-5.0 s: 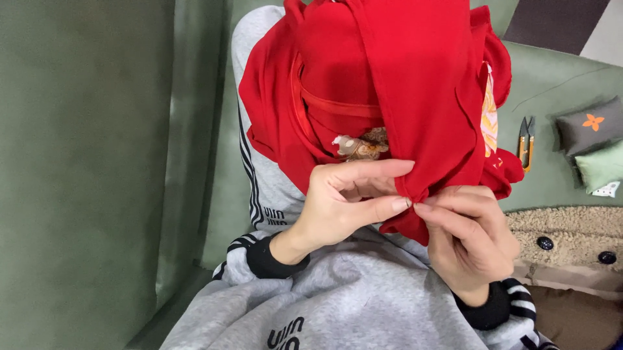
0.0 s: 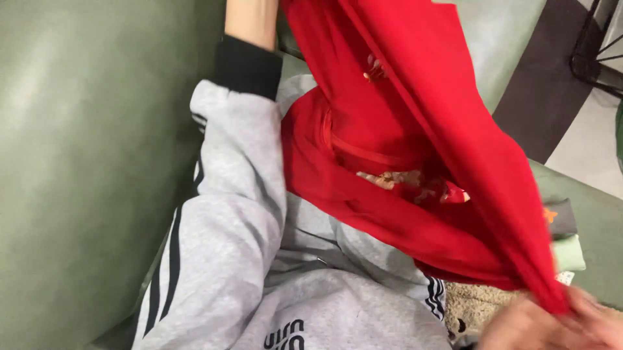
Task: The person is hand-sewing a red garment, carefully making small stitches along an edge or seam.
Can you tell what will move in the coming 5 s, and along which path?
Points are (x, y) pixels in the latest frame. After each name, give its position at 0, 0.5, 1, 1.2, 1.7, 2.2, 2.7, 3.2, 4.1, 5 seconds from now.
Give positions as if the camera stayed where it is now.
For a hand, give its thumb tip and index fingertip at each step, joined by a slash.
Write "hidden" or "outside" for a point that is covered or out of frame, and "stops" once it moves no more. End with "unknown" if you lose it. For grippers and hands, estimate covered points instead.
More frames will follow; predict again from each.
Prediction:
red garment: (419, 151) (390, 148) (391, 155) (394, 150) (392, 150) (390, 150) stops
sewing needle with thread: hidden (513, 304) (423, 260) (413, 240) (409, 242) (407, 241) (406, 240) (405, 243) stops
right hand: (589, 325)/(594, 325) (491, 307)/(480, 296) (443, 258)/(444, 264) (422, 243)/(424, 238) (417, 253)/(421, 242) (411, 250)/(417, 241) (417, 253)/(415, 242) (417, 248)/(414, 246) (411, 251)/(411, 241) (406, 248)/(407, 242)

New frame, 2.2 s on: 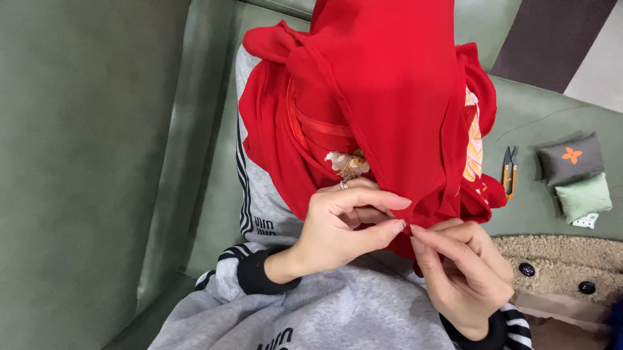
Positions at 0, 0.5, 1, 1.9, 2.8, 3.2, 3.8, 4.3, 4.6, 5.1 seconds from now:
sewing needle with thread: (408, 226) (407, 224) (406, 228) (402, 225) (401, 226) (406, 226) (396, 219) (391, 220) (391, 220) (387, 207)
left hand: (401, 227)/(405, 201) (397, 224)/(401, 198) (398, 230)/(401, 195) (393, 223)/(395, 195) (391, 228)/(392, 196) (394, 228)/(394, 187) (384, 215)/(385, 189) (380, 219)/(380, 186) (379, 220)/(379, 184) (378, 209)/(372, 174)
right hand: (414, 235)/(420, 226) (421, 238)/(417, 226) (421, 233)/(417, 230) (415, 235)/(413, 225) (408, 233)/(409, 226) (409, 228)/(416, 226) (409, 229)/(406, 222) (404, 226)/(400, 222) (404, 220)/(400, 220) (398, 212)/(395, 206)

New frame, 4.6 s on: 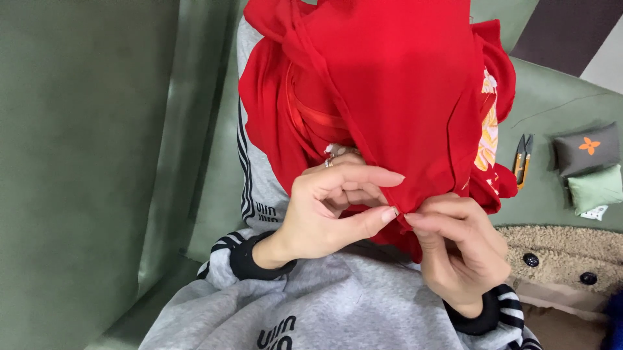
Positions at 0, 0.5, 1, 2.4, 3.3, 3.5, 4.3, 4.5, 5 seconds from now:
red garment: (387, 107) (386, 103) (383, 101) (382, 98) (381, 99) (382, 97) (381, 92) stops
sewing needle with thread: (403, 215) (400, 202) (394, 197) (393, 196) (391, 198) (393, 197) (385, 180) stops
left hand: (392, 217)/(394, 178) (392, 205)/(387, 167) (382, 194)/(381, 168) (380, 197)/(378, 166) (382, 200)/(379, 157) (383, 195)/(381, 152) (374, 180)/(371, 147) stops
right hand: (418, 215)/(414, 215) (412, 207)/(409, 201) (409, 205)/(405, 198) (413, 202)/(405, 195) (406, 191)/(402, 197) (402, 190)/(405, 195) (404, 186)/(397, 179) stops

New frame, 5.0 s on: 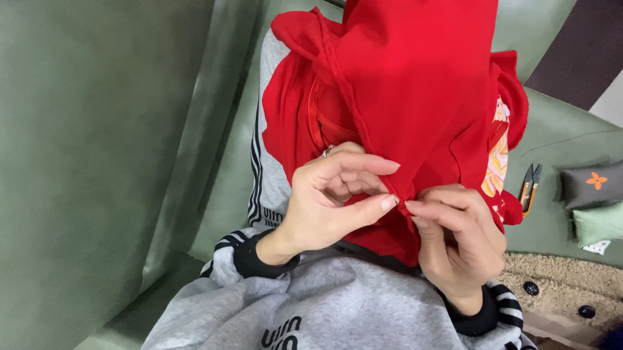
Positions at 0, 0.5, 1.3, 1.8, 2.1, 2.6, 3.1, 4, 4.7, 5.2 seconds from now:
red garment: (405, 117) (405, 116) (399, 113) (398, 112) (399, 113) (398, 111) (398, 108) (391, 115) (383, 121) (385, 116)
sewing needle with thread: (403, 203) (404, 198) (399, 200) (400, 198) (402, 197) (400, 196) (396, 195) (396, 186) (400, 184) (395, 175)
left hand: (392, 205)/(392, 167) (388, 191)/(385, 165) (389, 199)/(389, 165) (388, 202)/(387, 163) (386, 195)/(388, 163) (385, 194)/(384, 163) (385, 195)/(383, 165) (382, 184)/(390, 156) (373, 180)/(388, 155) (387, 175)/(391, 146)
right hand: (418, 205)/(414, 204) (422, 205)/(415, 201) (422, 203)/(412, 199) (421, 202)/(413, 200) (424, 199)/(415, 198) (428, 199)/(414, 198) (413, 200)/(407, 197) (407, 171)/(424, 181) (398, 194)/(423, 183) (396, 172)/(417, 168)

